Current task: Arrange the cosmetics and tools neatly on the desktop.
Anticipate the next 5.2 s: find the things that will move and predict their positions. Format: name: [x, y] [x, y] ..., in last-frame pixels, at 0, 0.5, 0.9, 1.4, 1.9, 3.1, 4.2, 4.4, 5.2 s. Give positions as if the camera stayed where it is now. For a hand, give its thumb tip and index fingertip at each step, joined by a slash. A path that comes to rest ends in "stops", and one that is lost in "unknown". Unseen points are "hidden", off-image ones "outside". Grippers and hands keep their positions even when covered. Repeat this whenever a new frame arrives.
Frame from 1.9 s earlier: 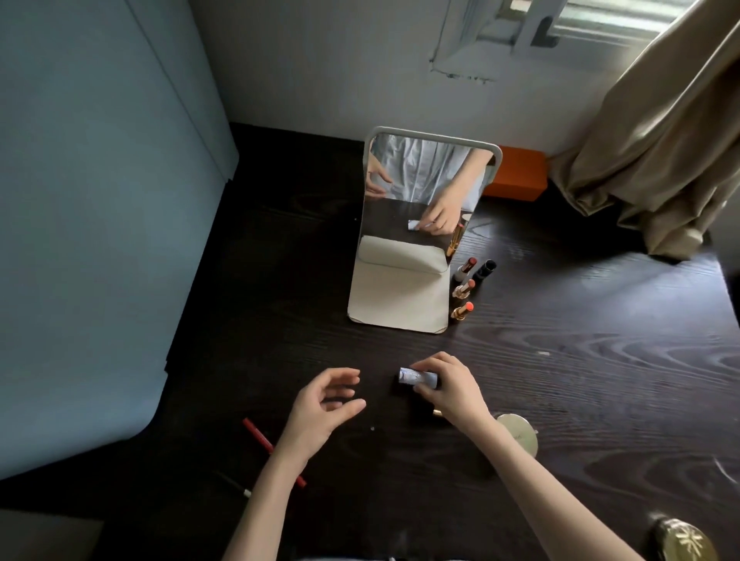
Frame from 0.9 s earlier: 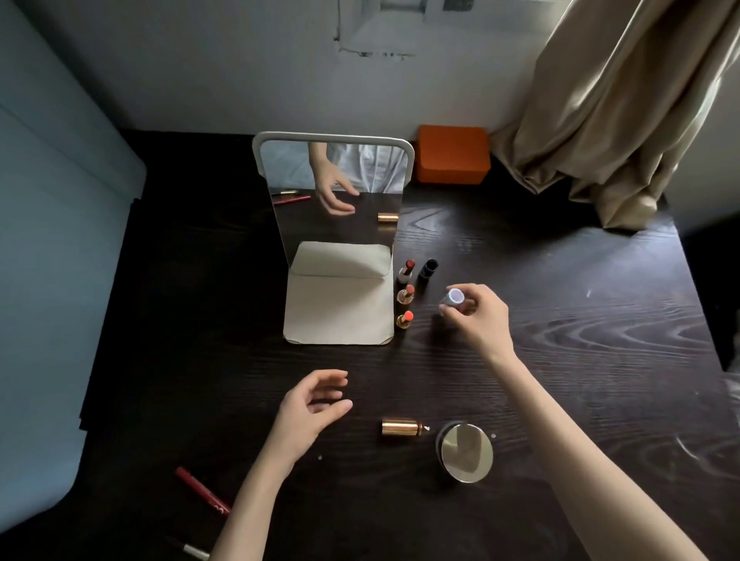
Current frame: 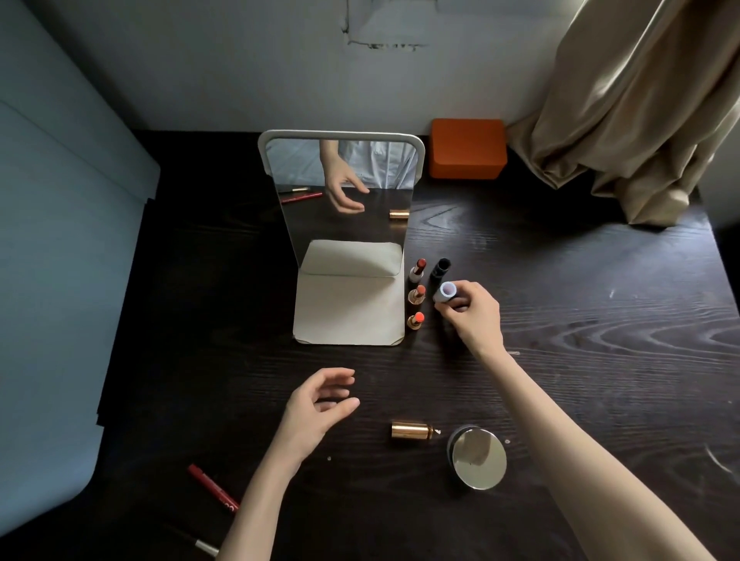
gold lipstick tube: [414, 430] [414, 430] [413, 411] [458, 323] [447, 320] stops
round powder jar: [474, 458] [474, 458] [474, 458] [474, 458] [474, 458] [474, 458] [474, 458] [474, 458] [422, 405]
shiny round jar lid: [479, 459] [479, 459] [479, 459] [479, 459] [479, 459] [479, 459] [479, 459] [479, 459] [428, 404]
left hand: [357, 403]/[355, 373] [362, 413]/[359, 382] [354, 440]/[353, 410] [361, 419]/[360, 392] [364, 408]/[363, 381] [319, 480]/[322, 445] [255, 533]/[254, 499] [333, 521]/[338, 483] [418, 454]/[404, 383]
right hand: [439, 305]/[440, 295] [435, 356]/[442, 337] [411, 429]/[412, 413] [443, 331]/[448, 319] [438, 333]/[441, 319] [429, 470]/[447, 444] [363, 500]/[377, 474] [449, 473]/[474, 445] [405, 417]/[413, 373]

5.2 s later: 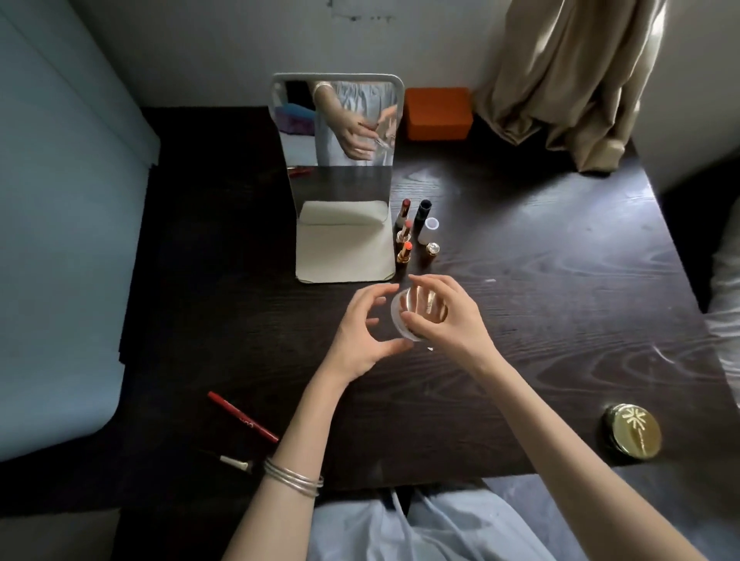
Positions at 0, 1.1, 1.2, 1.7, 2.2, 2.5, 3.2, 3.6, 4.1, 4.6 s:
round powder jar: [415, 315] [348, 274] [352, 273] [359, 282] [360, 290] [360, 285] [342, 296] [315, 295] [254, 258] [231, 234]
shiny round jar lid: [421, 310] [352, 263] [356, 263] [362, 272] [365, 279] [366, 276] [346, 283] [321, 271] [284, 241] [276, 231]
left hand: [415, 340]/[400, 286] [354, 297]/[329, 249] [357, 297]/[335, 250] [368, 309]/[355, 267] [364, 316]/[351, 276] [358, 307]/[350, 268] [349, 321]/[332, 273] [314, 318]/[299, 268] [265, 282]/[245, 234] [245, 247]/[211, 218]
right hand: [402, 312]/[406, 277] [334, 284]/[360, 224] [340, 280]/[363, 226] [355, 286]/[368, 234] [363, 296]/[367, 232] [357, 307]/[367, 236] [344, 311]/[344, 233] [313, 291]/[310, 224] [275, 261]/[269, 213] [266, 249]/[290, 220]

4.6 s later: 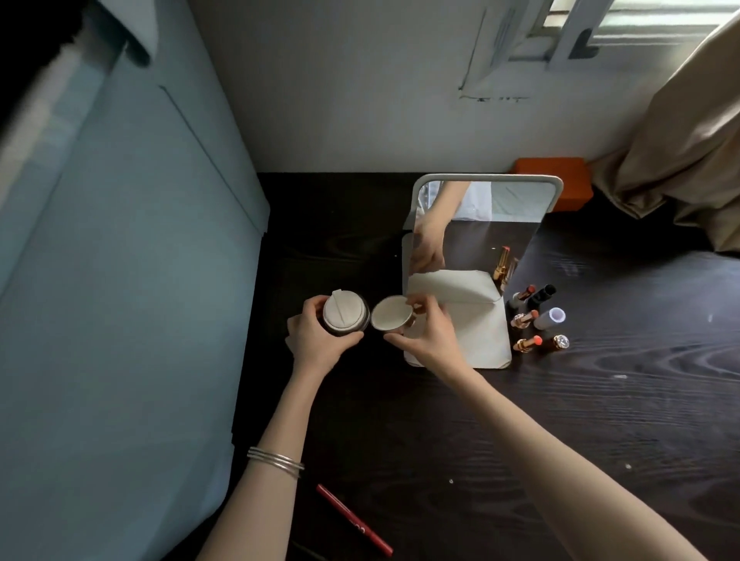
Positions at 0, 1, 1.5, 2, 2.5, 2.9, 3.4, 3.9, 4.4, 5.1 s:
round powder jar: [345, 313] [329, 311] stops
shiny round jar lid: [393, 315] [377, 310] stops
gold cushion compact: outside outside outside outside outside outside [697, 466] [522, 393] [505, 391] [521, 384]
left hand: [362, 331]/[327, 296] [344, 327]/[311, 295] [405, 354]/[382, 296] [617, 483]/[618, 418] outside outside [729, 524]/[698, 438] [528, 436]/[512, 365] [505, 435]/[508, 359] [543, 423]/[533, 349]
right hand: [385, 335]/[407, 303] [377, 334]/[388, 298] [427, 349]/[456, 304] [690, 519]/[734, 479] outside outside [708, 516]/[715, 412] [543, 434]/[562, 349] [540, 430]/[531, 374] [542, 426]/[547, 375]

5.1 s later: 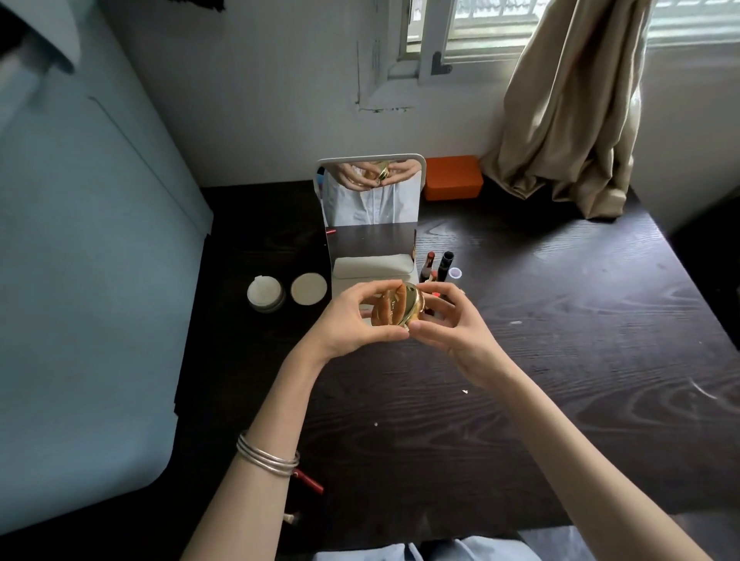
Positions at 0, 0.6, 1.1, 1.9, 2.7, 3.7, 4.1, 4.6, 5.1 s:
gold cushion compact: [398, 308] [395, 309] [396, 316] [393, 317] [393, 320] [395, 327] [393, 334] [391, 334] [388, 337]
left hand: [409, 330]/[405, 279] [389, 330]/[388, 275] [394, 336]/[382, 282] [393, 337]/[377, 300] [391, 340]/[367, 311] [392, 344]/[368, 300] [393, 366]/[379, 305] [387, 366]/[379, 315] [387, 368]/[379, 317]
right hand: [408, 330]/[413, 295] [399, 337]/[397, 287] [391, 342]/[395, 295] [397, 341]/[399, 298] [402, 339]/[396, 303] [404, 355]/[402, 307] [391, 360]/[397, 319] [388, 360]/[394, 322] [393, 355]/[397, 322]

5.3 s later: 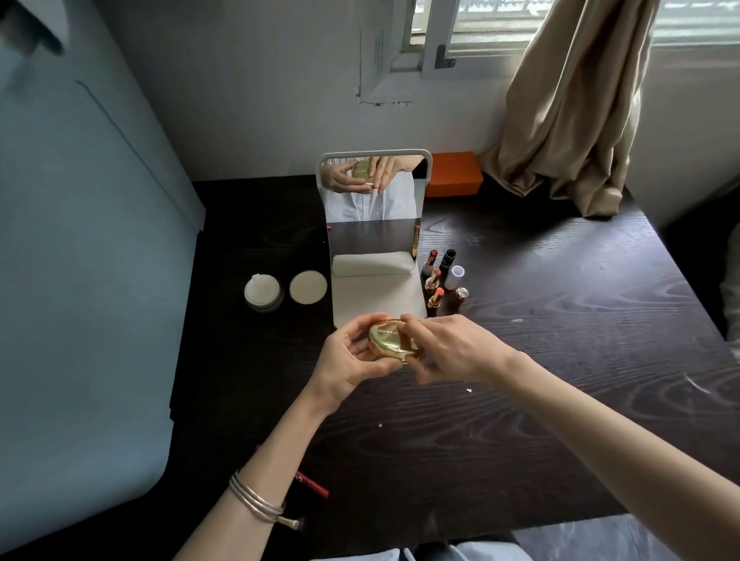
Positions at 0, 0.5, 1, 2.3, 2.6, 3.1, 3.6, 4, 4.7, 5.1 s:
gold cushion compact: [395, 340] [391, 327] [391, 325] [357, 331] [335, 330] [294, 326] [291, 339] [291, 334] stops
left hand: [398, 371]/[387, 320] [395, 364]/[382, 306] [396, 362]/[380, 303] [330, 320]/[331, 322] [305, 325]/[304, 319] [267, 348]/[256, 292] [263, 356]/[257, 316] [265, 354]/[256, 315] [264, 356]/[251, 315] [272, 352]/[251, 312]
right hand: [406, 355]/[411, 335] [404, 357]/[387, 303] [399, 364]/[402, 289] [365, 370]/[364, 290] [351, 361]/[346, 294] [313, 348]/[313, 292] [309, 362]/[307, 312] [310, 354]/[309, 304] [308, 349]/[316, 297] [312, 345]/[325, 290]

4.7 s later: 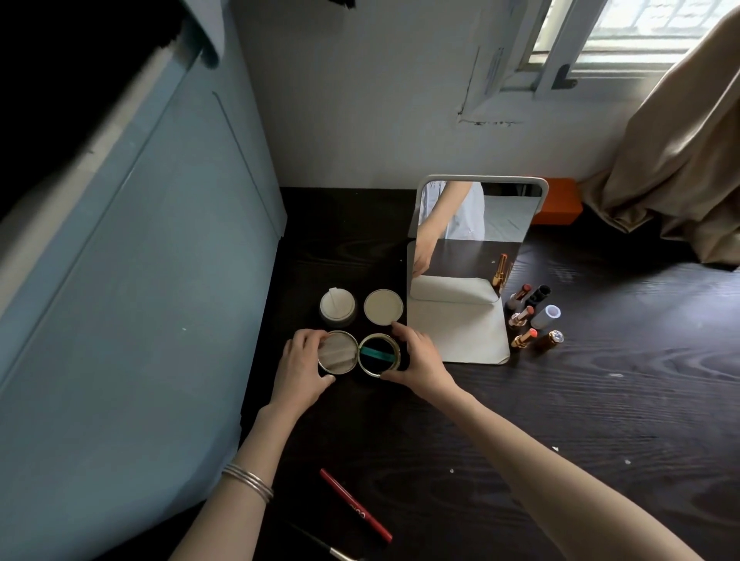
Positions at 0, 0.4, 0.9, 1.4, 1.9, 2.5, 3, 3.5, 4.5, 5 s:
black-handled makeup brush: [331, 549] [331, 549] [331, 549] [331, 549] [329, 543] [365, 519] [417, 476] [454, 417] [499, 374] [504, 367]
red cosmetic pencil: [356, 505] [356, 505] [356, 505] [356, 505] [352, 502] [361, 495] [389, 437] [389, 437] [408, 429] [470, 406]
left hand: [336, 374]/[326, 330] [345, 373]/[329, 329] [320, 468]/[295, 420] outside/[300, 523] outside/[318, 541] [352, 529]/[353, 516] [414, 472]/[413, 460] [457, 429]/[452, 424] [411, 423]/[413, 411] [471, 411]/[469, 405]
right hand: [382, 375]/[393, 320] [390, 372]/[407, 315] [387, 453]/[395, 384] [370, 542]/[357, 481] [363, 533]/[357, 483] [408, 497]/[406, 467] [476, 481]/[475, 461] [462, 452]/[459, 441] [501, 401]/[515, 395] [474, 391]/[476, 373]

